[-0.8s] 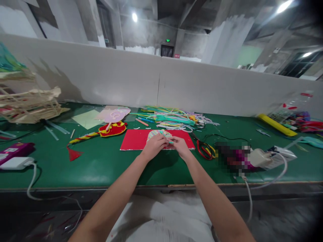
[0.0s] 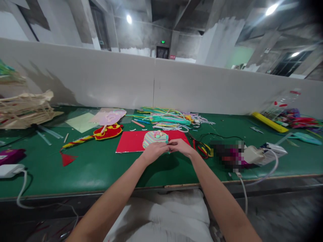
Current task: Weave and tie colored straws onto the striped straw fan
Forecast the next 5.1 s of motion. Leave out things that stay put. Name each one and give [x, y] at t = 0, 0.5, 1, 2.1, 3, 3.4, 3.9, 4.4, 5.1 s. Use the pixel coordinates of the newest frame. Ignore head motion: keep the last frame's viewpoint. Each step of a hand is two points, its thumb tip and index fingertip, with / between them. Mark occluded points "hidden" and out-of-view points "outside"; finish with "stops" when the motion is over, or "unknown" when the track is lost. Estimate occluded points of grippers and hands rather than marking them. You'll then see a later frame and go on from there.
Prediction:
teal straw piece: [168, 143] [167, 146] [163, 140] [159, 138] [159, 138] [158, 138] stops
left hand: [167, 151]/[168, 152] [166, 149]/[167, 149] [162, 141]/[158, 140] [158, 142]/[154, 141] [159, 141]/[157, 144] [159, 140]/[156, 144] [159, 141]/[157, 145] [158, 141]/[156, 144] [158, 139]/[154, 143]
right hand: [168, 147]/[167, 147] [166, 147]/[166, 147] [162, 145]/[162, 144] [158, 143]/[159, 141] [159, 143]/[159, 140] [160, 140]/[161, 144] [159, 141]/[161, 144] [159, 141]/[158, 143] [159, 142]/[156, 140]

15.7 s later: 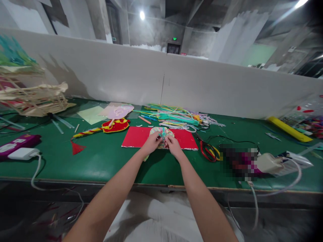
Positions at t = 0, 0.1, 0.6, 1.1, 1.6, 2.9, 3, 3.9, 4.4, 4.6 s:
left hand: [162, 138]/[162, 139] [162, 138]/[162, 139] [161, 136]/[160, 139] [159, 134]/[160, 130] [163, 138]/[165, 137] [164, 142]/[167, 142] [164, 142]/[165, 143] [165, 140]/[164, 139] [165, 141]/[164, 141] [164, 138]/[161, 138]

